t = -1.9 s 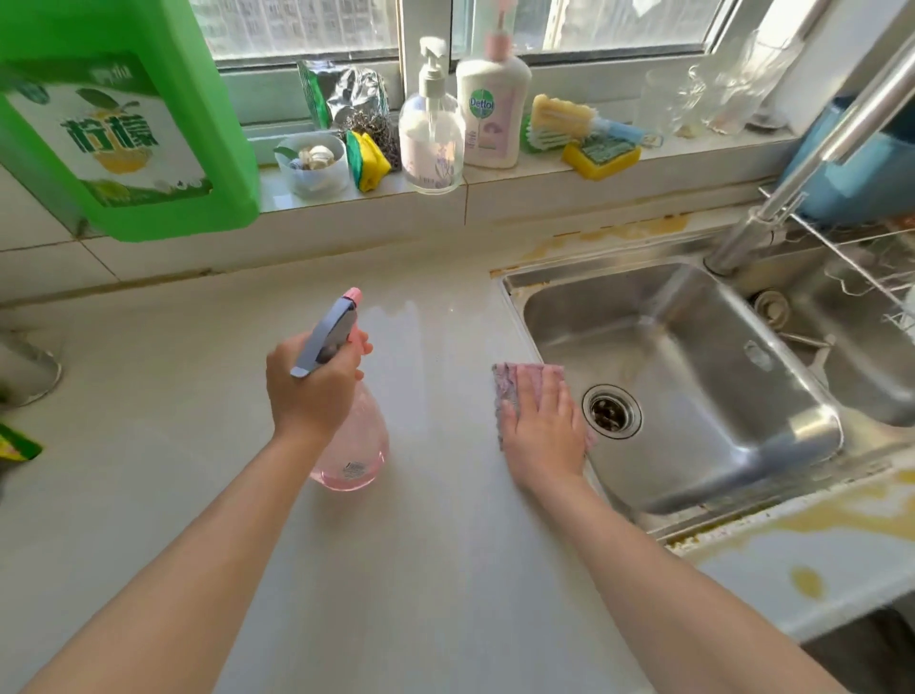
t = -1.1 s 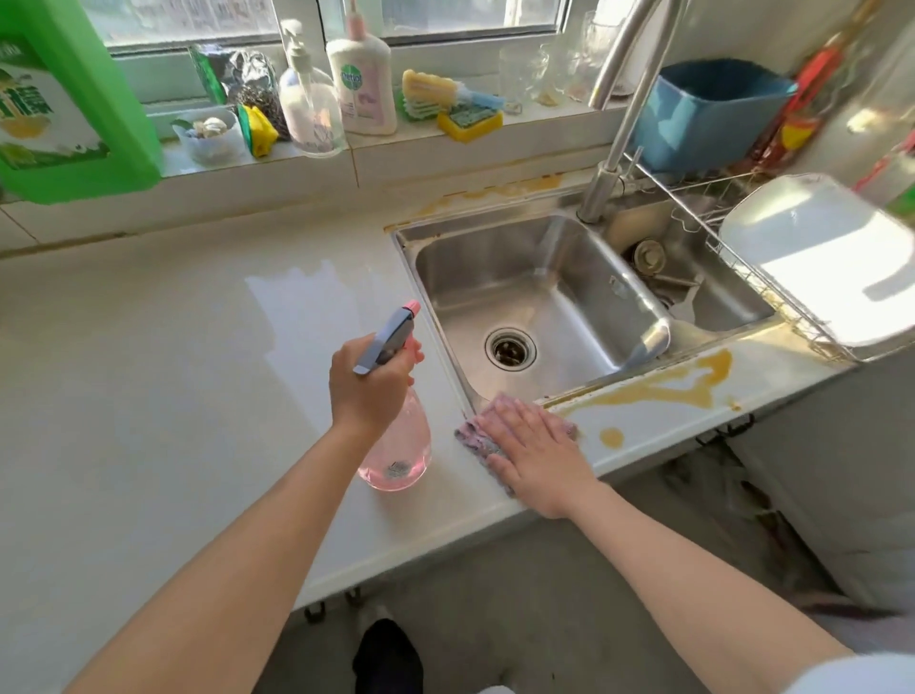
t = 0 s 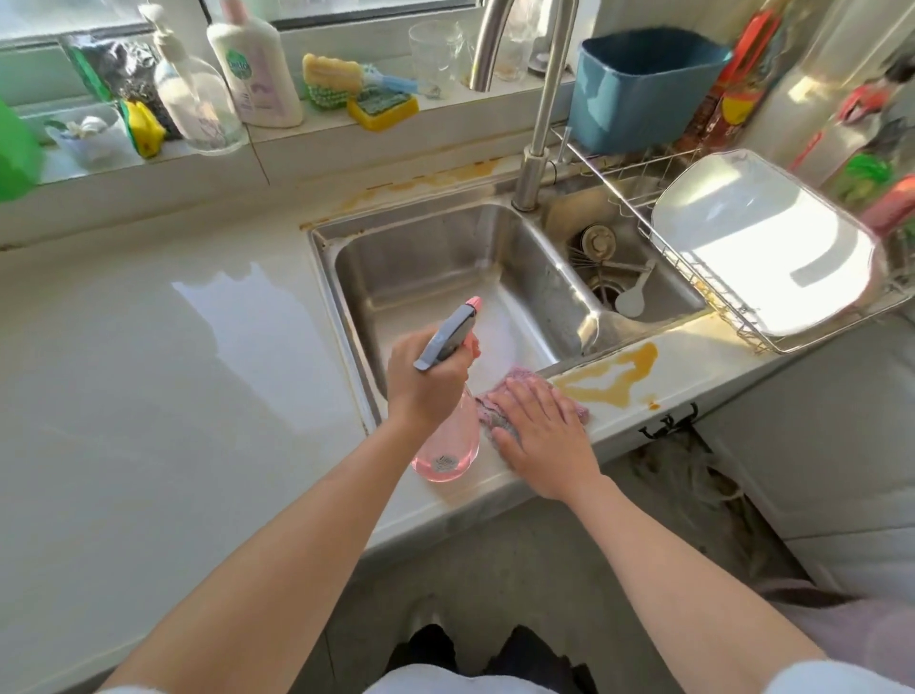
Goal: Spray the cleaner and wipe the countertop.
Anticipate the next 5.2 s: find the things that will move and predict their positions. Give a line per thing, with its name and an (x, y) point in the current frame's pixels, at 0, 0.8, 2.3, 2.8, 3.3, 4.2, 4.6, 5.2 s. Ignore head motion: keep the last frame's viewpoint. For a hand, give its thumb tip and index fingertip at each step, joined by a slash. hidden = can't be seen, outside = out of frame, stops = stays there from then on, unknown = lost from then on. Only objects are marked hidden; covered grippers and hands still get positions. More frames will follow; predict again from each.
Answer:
pink spray bottle: (448, 408) (531, 367) (281, 410) (234, 321) (249, 243) (251, 242) (322, 225) (375, 234)
pink cleaning cloth: (523, 402) (675, 340) (376, 423) (320, 326) (296, 228) (382, 209) (417, 193) (472, 179)
left hand: (465, 341)/(476, 352) (534, 305)/(555, 312) (258, 348)/(276, 334) (229, 262)/(246, 265) (239, 181)/(244, 208) (247, 175)/(255, 203) (318, 174)/(331, 186) (368, 198)/(382, 194)
right hand: (499, 428)/(497, 391) (649, 351)/(659, 318) (345, 470)/(331, 424) (291, 359)/(296, 326) (277, 251)/(272, 222) (379, 217)/(378, 186) (414, 193)/(414, 172) (472, 179)/(489, 170)

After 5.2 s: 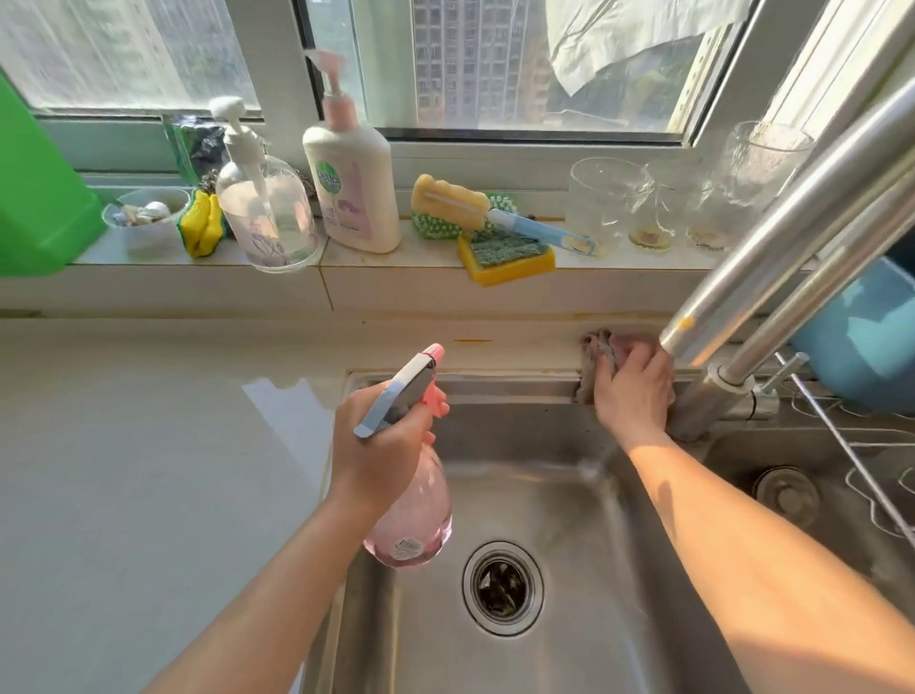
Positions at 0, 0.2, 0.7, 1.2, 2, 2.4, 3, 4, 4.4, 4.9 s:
pink spray bottle: (410, 477) (400, 468) (385, 465) (420, 467) (447, 453) (454, 433) (465, 405) (431, 417) (268, 426) outside
pink cleaning cloth: (606, 361) (593, 356) (446, 363) (577, 368) (585, 366) (595, 359) (610, 348) (499, 357) (410, 398) (272, 462)
left hand: (422, 410)/(446, 408) (414, 400)/(435, 403) (392, 401)/(411, 401) (426, 405)/(450, 405) (455, 393)/(476, 392) unknown
right hand: (607, 364)/(636, 355) (577, 368)/(607, 351) (445, 384)/(434, 345) (572, 385)/(585, 345) (572, 384)/(614, 355) unknown

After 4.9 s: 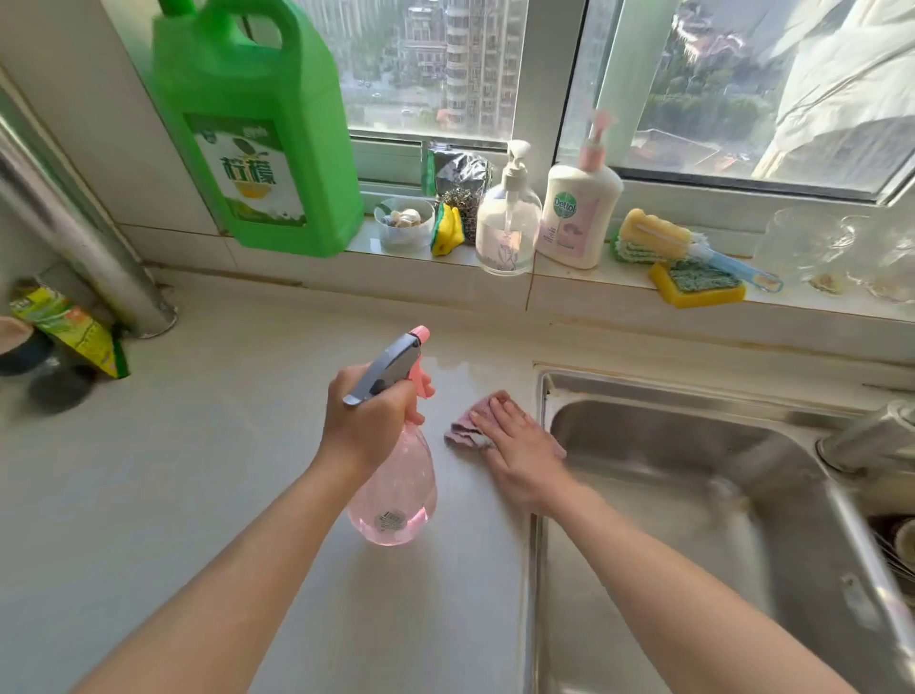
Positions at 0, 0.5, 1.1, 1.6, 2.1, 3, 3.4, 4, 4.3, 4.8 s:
pink spray bottle: (395, 455) (231, 604) outside outside outside (59, 669) (105, 607) outside outside outside
pink cleaning cloth: (488, 425) (447, 530) (480, 653) (393, 607) (287, 545) (449, 537) (412, 596) (113, 599) (401, 489) (262, 555)
left hand: (405, 394)/(425, 395) (285, 496)/(302, 507) outside outside outside (123, 597)/(181, 590) (137, 499)/(157, 514) outside outside outside
right hand: (484, 439)/(474, 408) (457, 545)/(438, 545) (495, 659)/(475, 613) (404, 608)/(408, 581) (291, 543)/(308, 520) (461, 547)/(463, 535) (396, 598)/(407, 552) (73, 662)/(82, 595) (370, 502)/(396, 459) (247, 594)/(253, 532)

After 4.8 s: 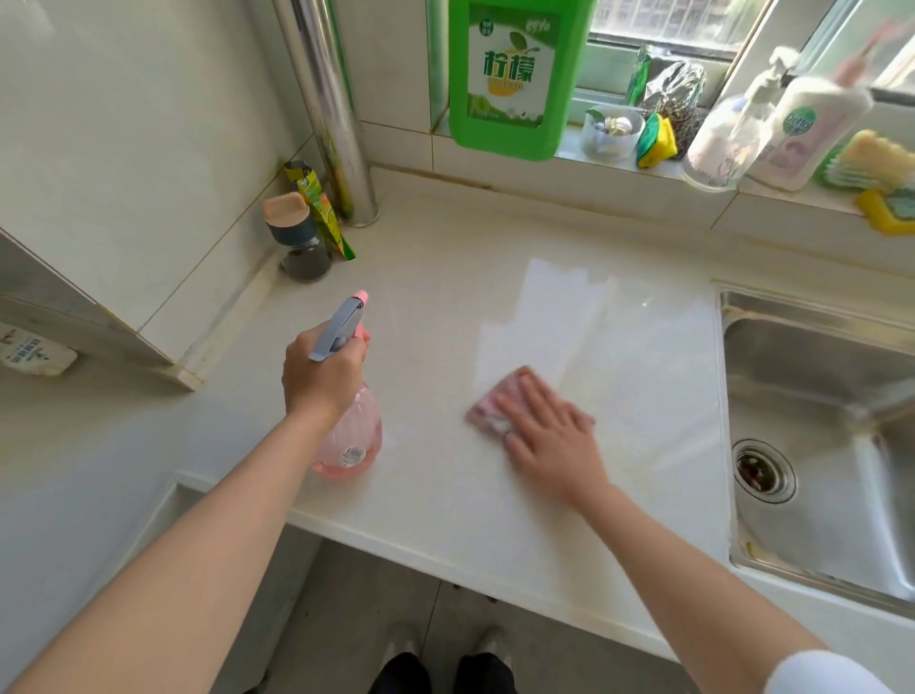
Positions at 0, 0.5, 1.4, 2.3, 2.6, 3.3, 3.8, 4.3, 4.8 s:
pink spray bottle: (346, 408) (339, 394) (294, 297) (294, 315) (305, 357) (364, 409) (371, 461) (372, 464) (366, 470)
pink cleaning cloth: (518, 405) (458, 419) (395, 292) (527, 317) (463, 346) (547, 429) (679, 482) (484, 507) (567, 519)
left hand: (353, 339)/(358, 350) (343, 327)/(350, 339) (314, 245)/(320, 254) (307, 263)/(318, 269) (317, 305)/(328, 307) (379, 353)/(396, 354) (383, 400)/(401, 401) (395, 398)/(412, 410) (391, 404)/(408, 415)
right hand: (511, 430)/(504, 388) (440, 443)/(441, 397) (385, 311)/(387, 289) (509, 328)/(521, 300) (441, 364)/(449, 331) (517, 442)/(537, 400) (648, 491)/(671, 454) (473, 537)/(467, 484) (535, 519)/(570, 478)

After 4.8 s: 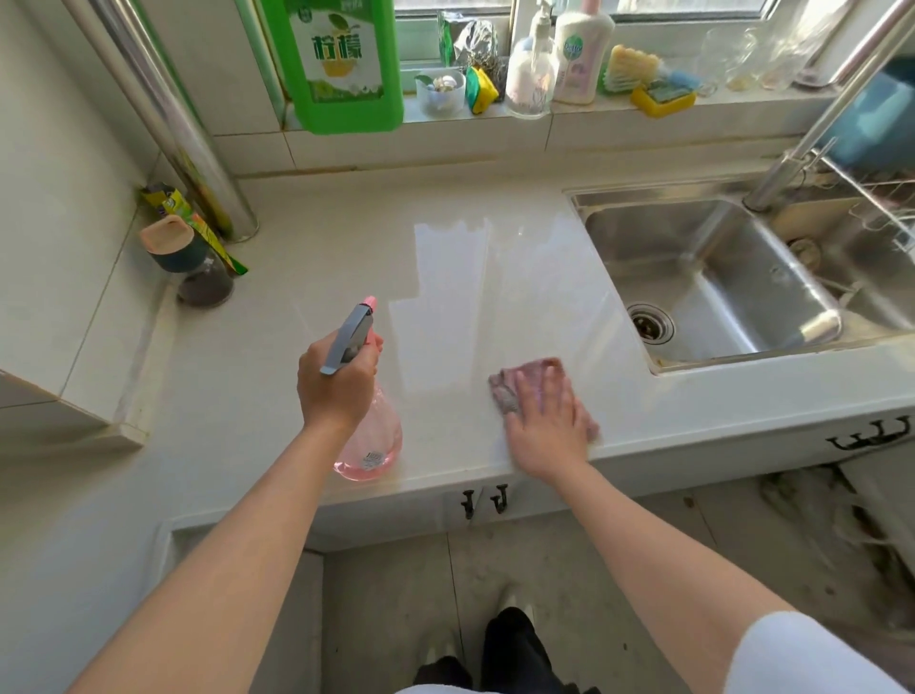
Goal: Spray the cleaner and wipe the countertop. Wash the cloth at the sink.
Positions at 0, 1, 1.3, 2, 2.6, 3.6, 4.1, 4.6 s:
pink spray bottle: (366, 409) (369, 433) (285, 524) outside outside hidden hidden hidden
pink cleaning cloth: (535, 393) (585, 395) (410, 466) outside outside (481, 386) (702, 266) (759, 212)
left hand: (366, 342)/(382, 353) (346, 360)/(363, 376) (244, 444)/(254, 442) outside outside (441, 366)/(439, 367) (697, 251)/(705, 251) (765, 207)/(770, 205)
right hand: (512, 405)/(524, 364) (583, 389)/(589, 404) (395, 440)/(413, 456) outside outside (480, 335)/(459, 375) (712, 256)/(710, 251) (817, 190)/(795, 194)

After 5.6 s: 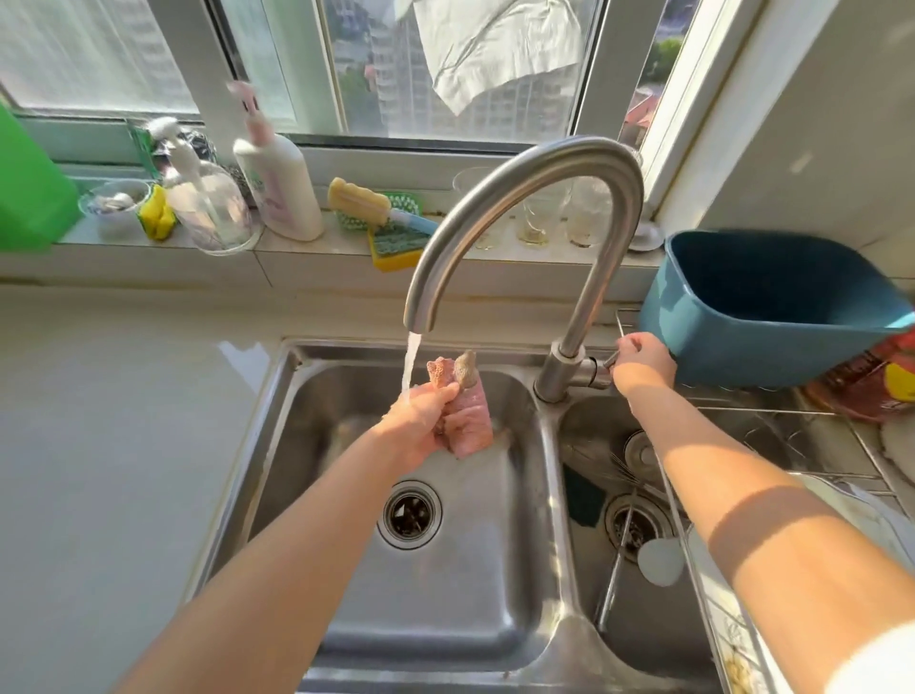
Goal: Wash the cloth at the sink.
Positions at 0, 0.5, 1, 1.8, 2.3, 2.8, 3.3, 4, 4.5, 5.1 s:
pink cleaning cloth: (462, 405) (421, 430) (415, 430) (405, 434) (415, 415) (419, 394) (422, 396) (427, 400) (411, 388) (412, 402)
left hand: (454, 391)/(466, 390) (420, 418)/(423, 404) (418, 369)/(433, 375) (411, 370)/(428, 386) (443, 417)/(437, 398) (444, 384)/(449, 390) (398, 368)/(406, 401) (447, 370)/(449, 371) (404, 360)/(421, 344) (401, 386)/(389, 357)
right hand: (631, 340)/(622, 345) (438, 410)/(401, 430) (420, 408)/(393, 406) (390, 440)/(380, 423) (378, 470)/(374, 458) (375, 445)/(359, 417) (390, 444)/(379, 436) (393, 437)/(397, 409) (423, 367)/(401, 364) (440, 352)/(420, 364)

